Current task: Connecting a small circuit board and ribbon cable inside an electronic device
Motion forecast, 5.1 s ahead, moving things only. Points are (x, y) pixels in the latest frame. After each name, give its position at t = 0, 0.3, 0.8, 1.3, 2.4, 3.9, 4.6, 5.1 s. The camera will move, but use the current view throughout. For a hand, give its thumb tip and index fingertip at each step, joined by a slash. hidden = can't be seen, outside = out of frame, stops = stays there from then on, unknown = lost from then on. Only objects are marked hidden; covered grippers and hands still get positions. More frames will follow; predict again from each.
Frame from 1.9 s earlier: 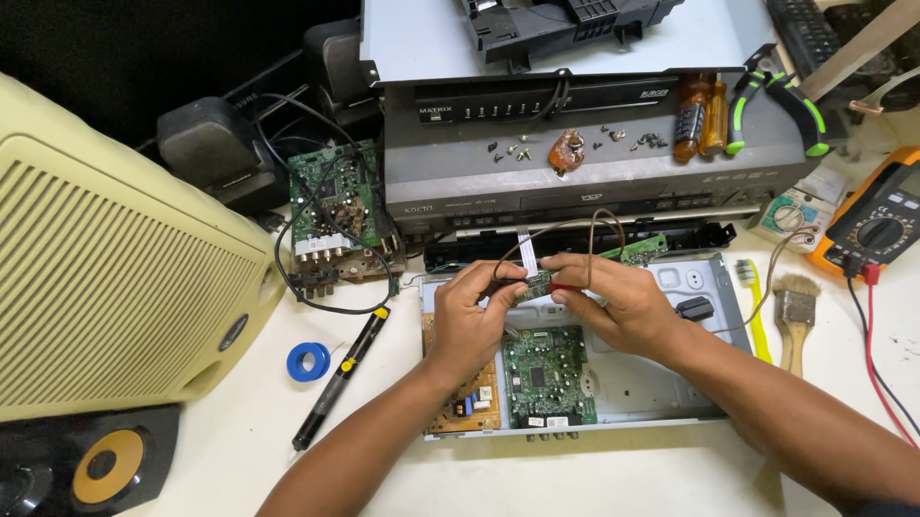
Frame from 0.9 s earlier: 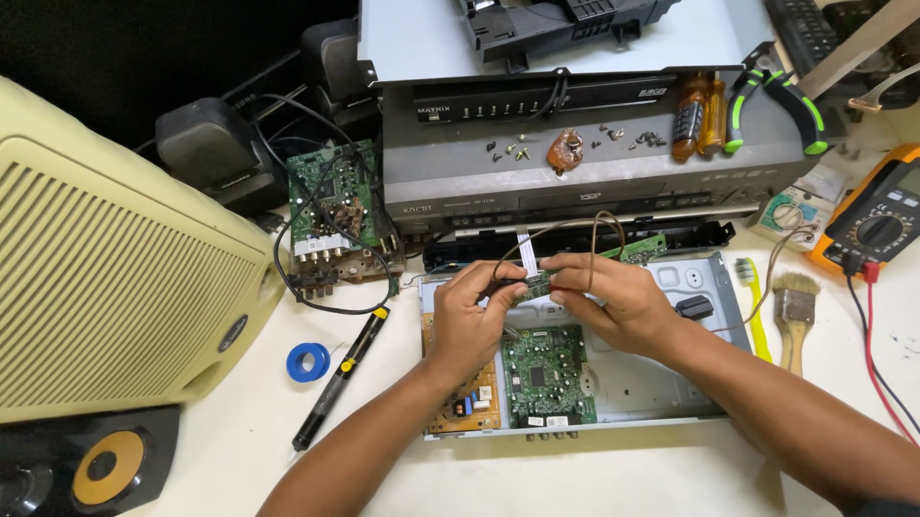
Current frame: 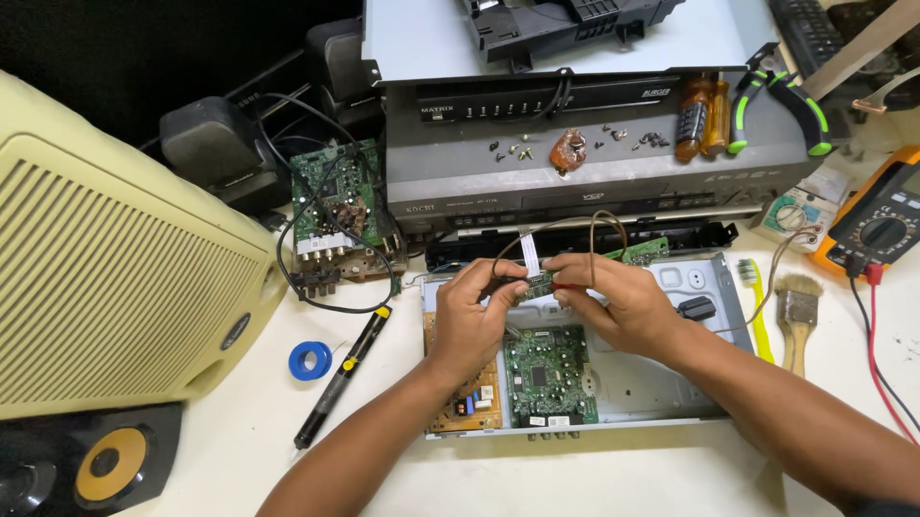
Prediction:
narrow green circuit board with white ribbon cable: (539, 286) (541, 284) (540, 284) (540, 284) (543, 281) (579, 248) stops

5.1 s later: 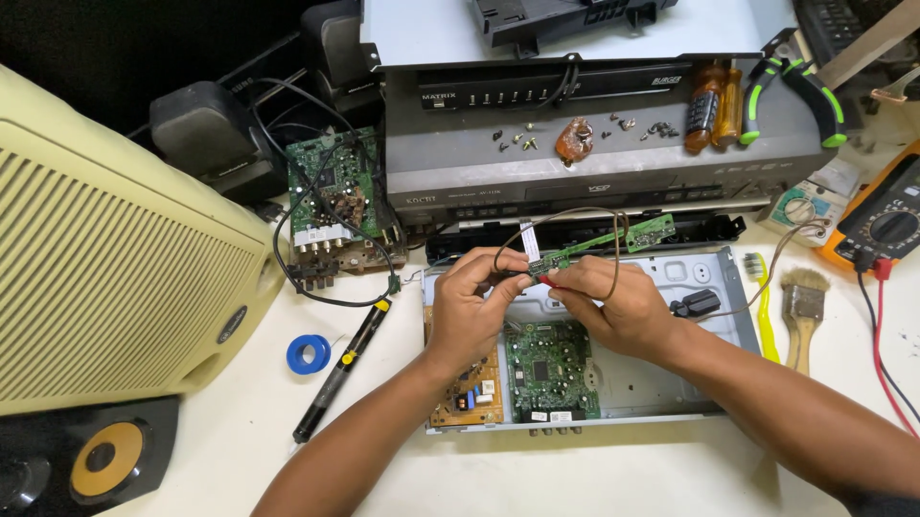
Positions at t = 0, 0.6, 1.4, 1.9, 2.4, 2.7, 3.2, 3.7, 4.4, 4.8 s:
red test probe with lead: (553, 283) (553, 282) (555, 279) (558, 278) (565, 276) (565, 273) (579, 270) (583, 265) (572, 271) (573, 270)
right hand: (553, 289)/(550, 283) (554, 286)/(550, 280) (558, 284)/(553, 280) (557, 283)/(555, 278) (562, 279)/(558, 272) (568, 276)/(563, 271) (579, 273)/(576, 269) (580, 267)/(577, 262) (570, 273)/(569, 270) (567, 276)/(565, 270)

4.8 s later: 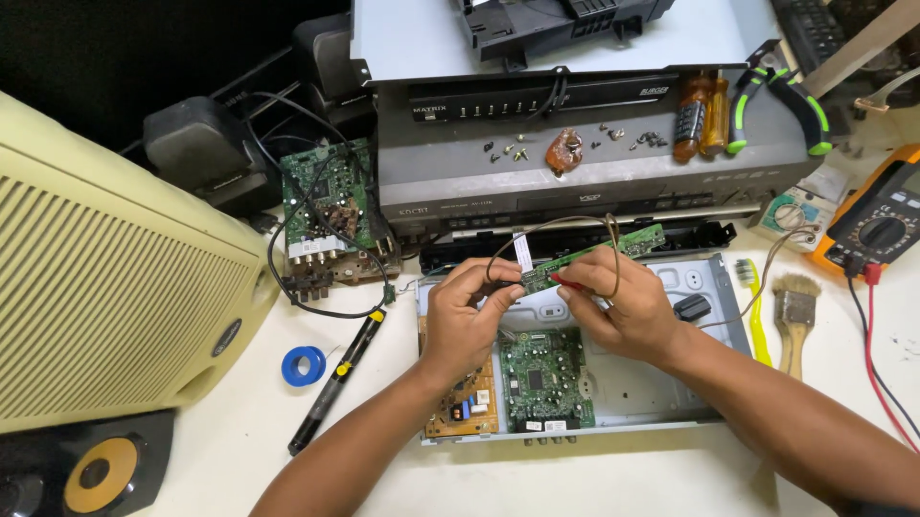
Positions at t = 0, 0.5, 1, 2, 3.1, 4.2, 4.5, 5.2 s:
narrow green circuit board with white ribbon cable: (581, 257) (573, 257) (573, 258) (548, 269) (528, 278) stops
red test probe with lead: (563, 280) (564, 275) (563, 277) (574, 266) (556, 289) (550, 288) stops
right hand: (558, 286)/(556, 280) (562, 278)/(558, 273) (561, 281)/(557, 275) (571, 266)/(569, 261) (548, 290)/(544, 281) (548, 294)/(541, 287) (546, 293)/(536, 285) (544, 293)/(533, 287)

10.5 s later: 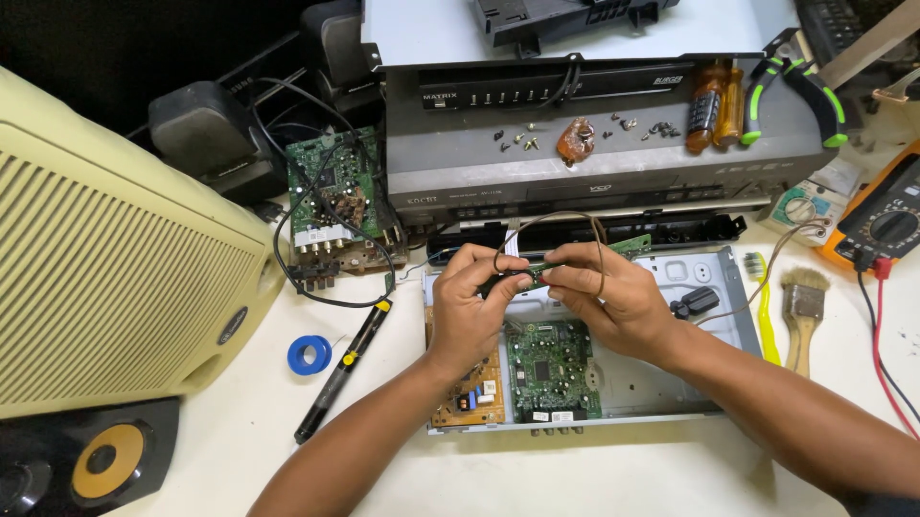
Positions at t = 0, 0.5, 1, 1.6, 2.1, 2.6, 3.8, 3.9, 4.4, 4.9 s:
narrow green circuit board with white ribbon cable: (536, 271) (536, 272) (537, 274) (538, 274) (539, 275) (538, 275) (539, 278) (540, 278) (568, 259) (568, 259)
red test probe with lead: (551, 280) (550, 280) (554, 280) (555, 279) (556, 279) (555, 278) (571, 275) (575, 272) (606, 251) (629, 238)
black test probe with lead: (497, 277) (497, 277) (498, 277) (497, 278) (497, 279) (498, 278) (499, 280) (498, 280) (486, 275) (480, 268)
left hand: (529, 273)/(524, 261) (528, 274)/(524, 262) (528, 275)/(524, 262) (529, 276)/(525, 262) (529, 276)/(525, 263) (529, 275)/(524, 264) (529, 278)/(525, 265) (529, 278)/(525, 265) (518, 268)/(517, 260) (508, 258)/(508, 254)
right hand: (557, 287)/(547, 282) (557, 286)/(546, 280) (555, 282)/(546, 275) (558, 283)/(548, 279) (558, 281)/(549, 275) (557, 282)/(546, 275) (567, 277)/(560, 271) (572, 274)/(565, 267) (616, 248)/(590, 250) (633, 239)/(618, 231)

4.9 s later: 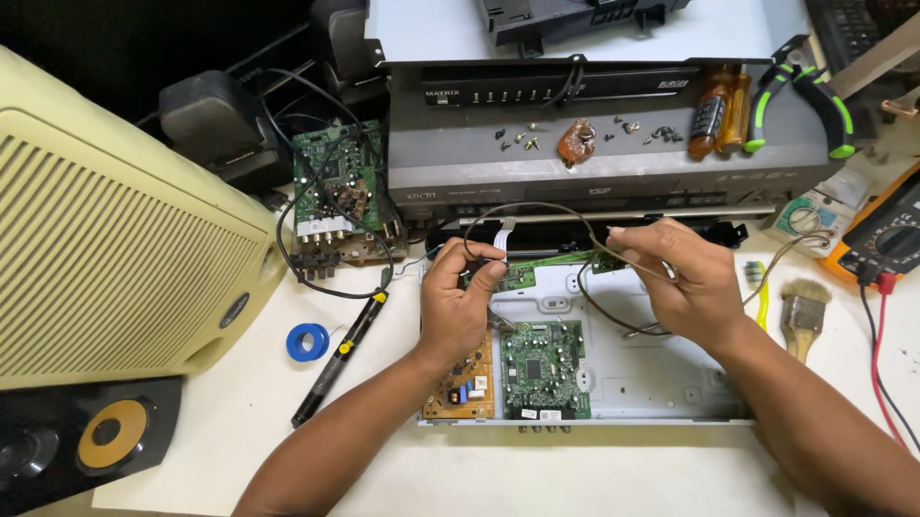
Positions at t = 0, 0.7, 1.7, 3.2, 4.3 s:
narrow green circuit board with white ribbon cable: (566, 260) (571, 249) (561, 265) (595, 279) (590, 277)
red test probe with lead: (621, 244) (640, 219) (653, 229) (612, 287) (607, 285)
black test probe with lead: (473, 267) (466, 263) (482, 293) (572, 287) (572, 284)
left hand: (501, 258)/(501, 254) (490, 250)/(490, 247) (493, 295)/(509, 290) (587, 282)/(594, 278) (580, 277)/(591, 273)
right hand: (625, 245)/(611, 236) (628, 245)/(634, 212) (640, 232)/(634, 217) (611, 285)/(610, 285) (607, 281)/(608, 281)

